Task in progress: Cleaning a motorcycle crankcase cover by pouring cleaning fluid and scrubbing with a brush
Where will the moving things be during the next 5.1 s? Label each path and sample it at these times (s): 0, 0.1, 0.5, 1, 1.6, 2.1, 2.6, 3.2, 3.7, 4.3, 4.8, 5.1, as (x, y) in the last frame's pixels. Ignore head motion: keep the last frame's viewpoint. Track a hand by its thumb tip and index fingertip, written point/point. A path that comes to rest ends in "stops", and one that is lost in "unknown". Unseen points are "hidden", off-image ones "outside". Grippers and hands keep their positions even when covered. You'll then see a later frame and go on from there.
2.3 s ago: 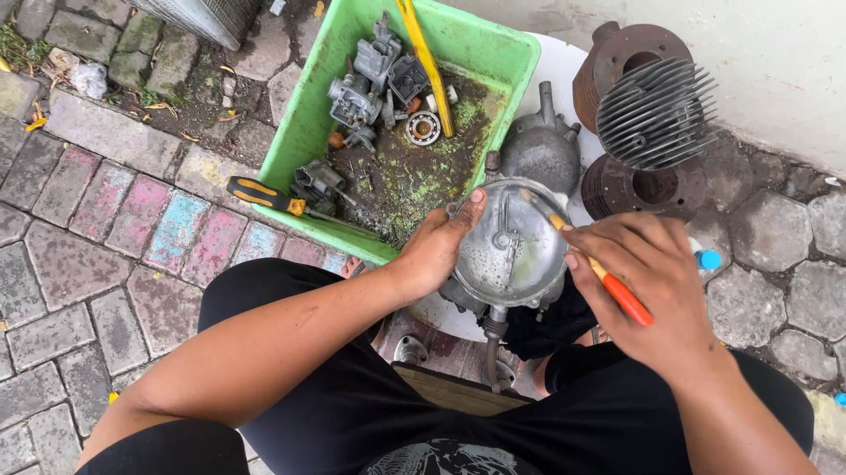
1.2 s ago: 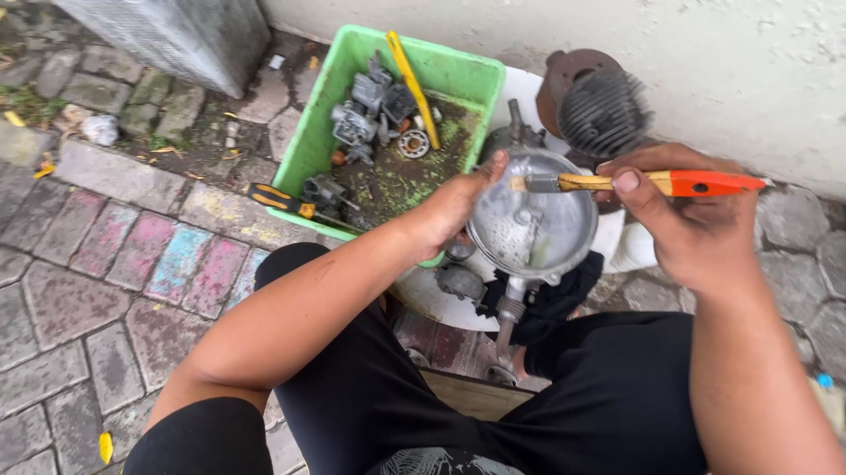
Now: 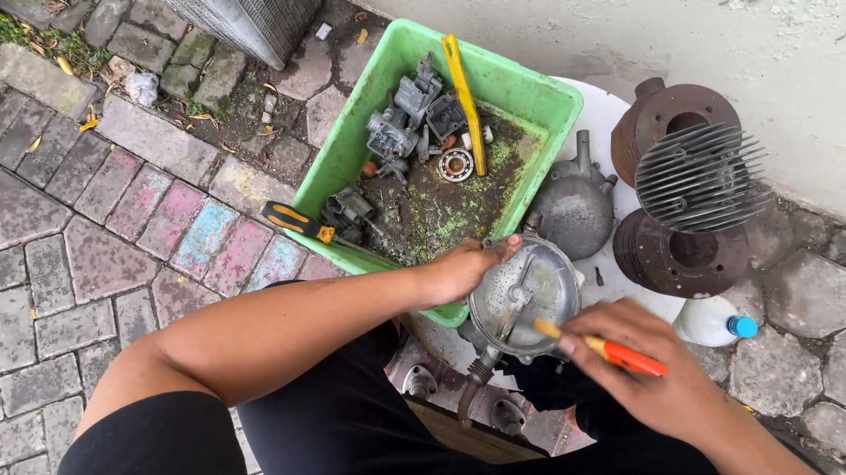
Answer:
round silver crankcase cover: (524, 297) (526, 296) (549, 286) (595, 300) (604, 292) (580, 278) (563, 289) (555, 294) (557, 286) (561, 292) (560, 300) (564, 300)
paintbrush with orange-tipped handle: (592, 344) (599, 326) (645, 291) (703, 311) (715, 314) (704, 299) (659, 340) (628, 348) (633, 349) (656, 340) (638, 332) (633, 335)
left hand: (509, 246)/(516, 291) (513, 242)/(518, 287) (519, 232)/(523, 274) (157, 174)/(160, 185) (403, 137)/(427, 145) (544, 254)/(537, 259) (529, 250)/(528, 245) (532, 262)/(509, 248) (535, 259)/(512, 244) (533, 253)/(508, 245) (533, 262)/(539, 271) (535, 262)/(533, 274)
right hand: (566, 350)/(558, 341) (577, 333)/(573, 322) (611, 278)/(606, 241) (652, 286)/(650, 251) (665, 286)/(671, 253) (683, 275)/(679, 245) (623, 339)/(606, 328) (598, 336)/(594, 336) (596, 326)/(595, 331) (619, 327)/(612, 331) (601, 323)/(585, 316) (594, 321)/(587, 320)

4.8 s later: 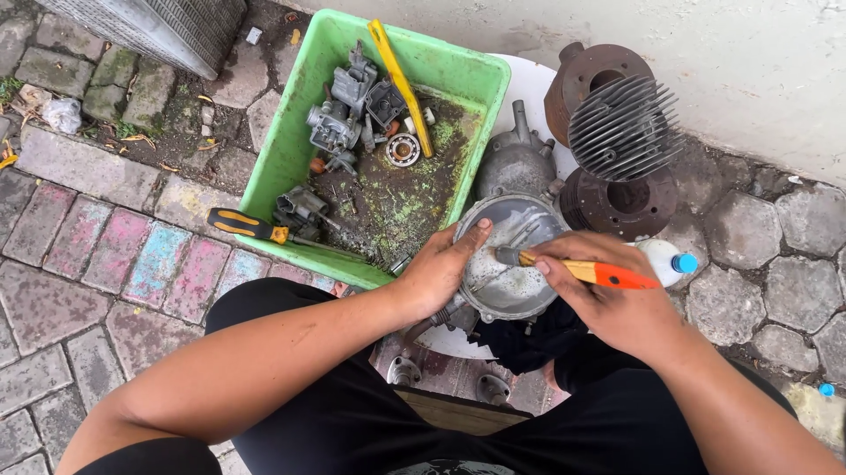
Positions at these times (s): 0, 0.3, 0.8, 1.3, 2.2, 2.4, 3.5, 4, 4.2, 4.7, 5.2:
round silver crankcase cover: (510, 256) (514, 257) (515, 260) (519, 267) (505, 223) (506, 225) (506, 232) (510, 237) stops
paintbrush with orange-tipped handle: (576, 268) (573, 271) (578, 269) (587, 266) (576, 283) (577, 279) (587, 268) (594, 265) (591, 272) (592, 261) (590, 289)
left hand: (477, 222)/(489, 235) (481, 223)/(485, 239) (489, 220)/(495, 240) (492, 205)/(503, 236) (448, 192)/(496, 194) (451, 190)/(474, 186) (453, 193)/(497, 206) (457, 196)/(497, 202) (457, 197)/(505, 220) (456, 197)/(495, 200) (460, 197)/(500, 207)
right hand: (543, 265)/(529, 263) (537, 265)/(531, 266) (546, 258)/(537, 258) (552, 264)/(545, 249) (544, 273)/(538, 257) (543, 281)/(537, 261) (551, 277)/(548, 258) (568, 254)/(565, 243) (554, 278)/(550, 262) (556, 272)/(555, 251) (552, 282)/(550, 269)

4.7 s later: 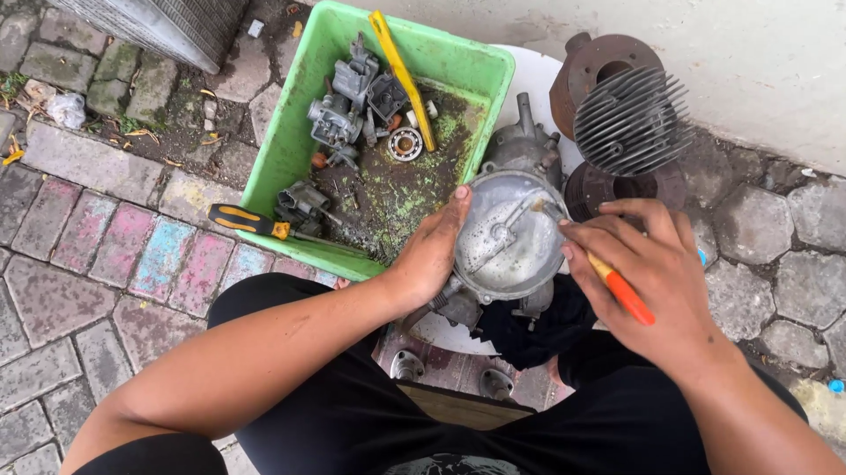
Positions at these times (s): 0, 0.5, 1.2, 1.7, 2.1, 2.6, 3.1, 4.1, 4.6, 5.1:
round silver crankcase cover: (510, 235) (508, 239) (509, 239) (509, 242) (504, 227) (502, 231) (498, 226) (502, 231) (513, 286) (531, 297)
paintbrush with orange-tipped handle: (595, 261) (592, 289) (592, 296) (579, 293) (590, 280) (576, 285) (583, 280) (574, 279) (575, 293) (609, 294)
left hand: (455, 195)/(496, 197) (459, 196)/(501, 205) (457, 197)/(479, 193) (457, 197)/(489, 196) (462, 197)/(478, 185) (465, 191)/(476, 187) (463, 191)/(477, 187) (464, 192)/(478, 190) (487, 229)/(520, 262) (493, 243)/(516, 251)
right hand: (558, 272)/(557, 251) (554, 282)/(552, 269) (549, 287)/(547, 282) (544, 291)/(532, 277) (561, 278)/(561, 263) (550, 294)/(540, 279) (559, 277)/(555, 272) (556, 287)/(544, 269) (555, 289)/(542, 285) (588, 285)/(580, 284)

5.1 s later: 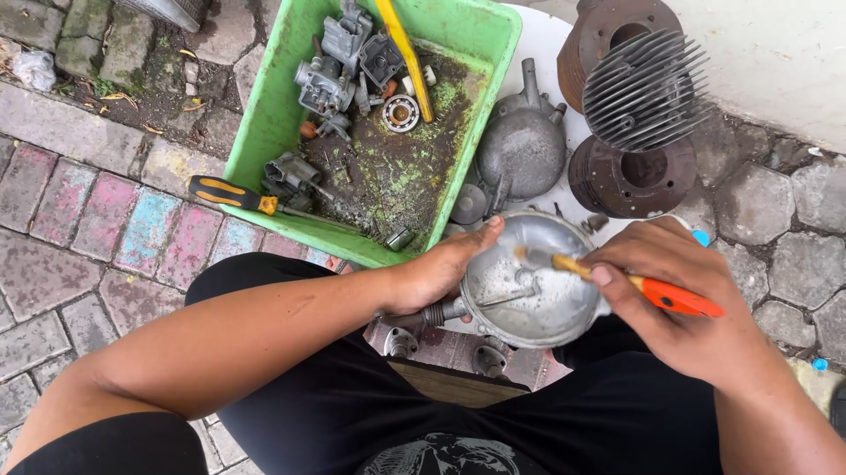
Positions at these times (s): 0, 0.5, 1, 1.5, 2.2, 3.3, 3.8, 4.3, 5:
round silver crankcase cover: (531, 278) (526, 260) (525, 256) (520, 248) (518, 248) (500, 198) (505, 202) (502, 208) (510, 231)
paintbrush with orange-tipped handle: (619, 280) (585, 277) (563, 286) (582, 253) (575, 269) (565, 287) (587, 253) (594, 241) (596, 258)
left hand: (493, 222)/(517, 229) (477, 215)/(490, 209) (478, 213)/(496, 208) (454, 200)/(478, 192) (473, 209)/(485, 196) (453, 172)/(440, 158) (470, 183)/(451, 158) (460, 176)/(446, 161) (480, 198)/(465, 180)
right hand: (596, 270)/(587, 268) (564, 278)/(558, 266) (543, 289)/(528, 271) (548, 262)/(545, 244) (554, 273)/(546, 256) (548, 288)/(530, 264) (562, 262)/(557, 237) (566, 258)/(564, 228) (576, 257)/(568, 243)

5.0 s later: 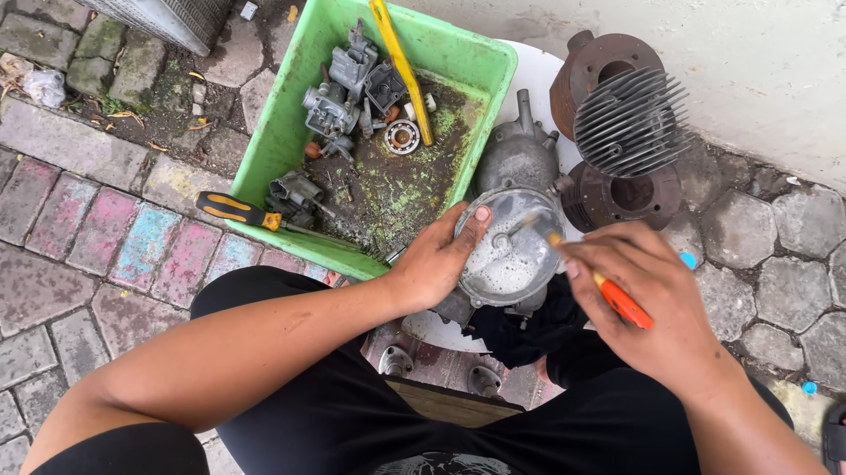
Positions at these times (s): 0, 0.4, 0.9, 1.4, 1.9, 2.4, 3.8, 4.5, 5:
round silver crankcase cover: (508, 245) (505, 247) (503, 240) (497, 233) (505, 235) (508, 249) (514, 263) (519, 262) (518, 255)
paintbrush with orange-tipped handle: (588, 270) (582, 260) (565, 275) (560, 288) (555, 288) (562, 269) (572, 260) (589, 257) (559, 289)
left hand: (481, 213)/(465, 198) (480, 213)/(462, 199) (473, 205)/(453, 195) (477, 211)/(449, 190) (477, 213)/(455, 192) (478, 210)/(488, 217) (471, 220)/(486, 217) (477, 225)/(475, 219) (470, 220)/(481, 211)
right hand: (570, 270)/(563, 257) (558, 270)/(553, 255) (544, 277)/(541, 249) (536, 290)/(532, 271) (539, 297)/(528, 274) (540, 278)/(530, 257) (549, 272)/(539, 248) (574, 252)/(569, 246) (541, 294)/(527, 261)

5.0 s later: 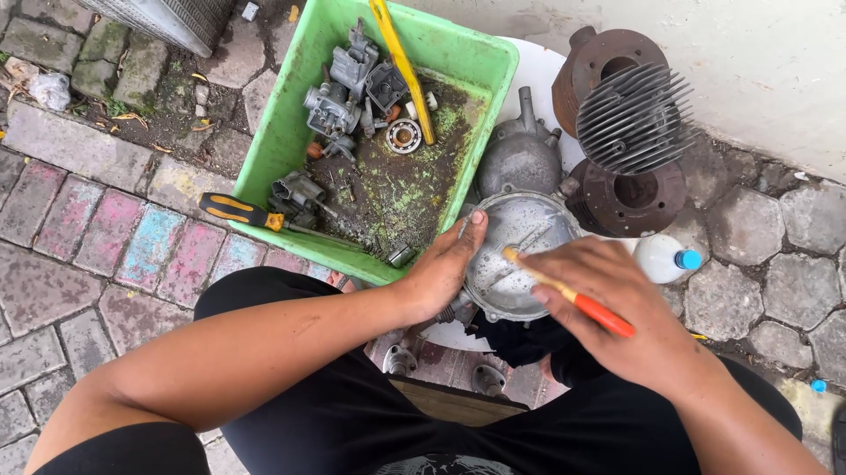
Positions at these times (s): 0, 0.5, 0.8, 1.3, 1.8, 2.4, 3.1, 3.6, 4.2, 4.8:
round silver crankcase cover: (522, 255) (515, 242) (507, 219) (507, 225) (501, 169) (508, 148) (485, 174) (406, 137) (393, 177) (368, 167)
paintbrush with orange-tipped handle: (563, 289) (591, 278) (575, 297) (572, 289) (594, 265) (598, 256) (573, 212) (502, 196) (421, 192) (399, 205)
left hand: (473, 219)/(485, 210) (477, 209)/(470, 197) (466, 196)/(448, 181) (474, 193)/(463, 184) (448, 166)/(467, 131) (446, 146)/(469, 118) (458, 160)/(460, 152) (386, 140)/(372, 126) (375, 187)/(359, 161) (258, 205)/(278, 183)
right hand: (544, 294)/(530, 261) (572, 275)/(566, 261) (554, 290)/(543, 272) (552, 287)/(544, 277) (576, 267)/(569, 250) (582, 258)/(573, 238) (561, 200)/(560, 204) (497, 204)/(491, 184) (424, 203)/(422, 186) (397, 230)/(400, 210)

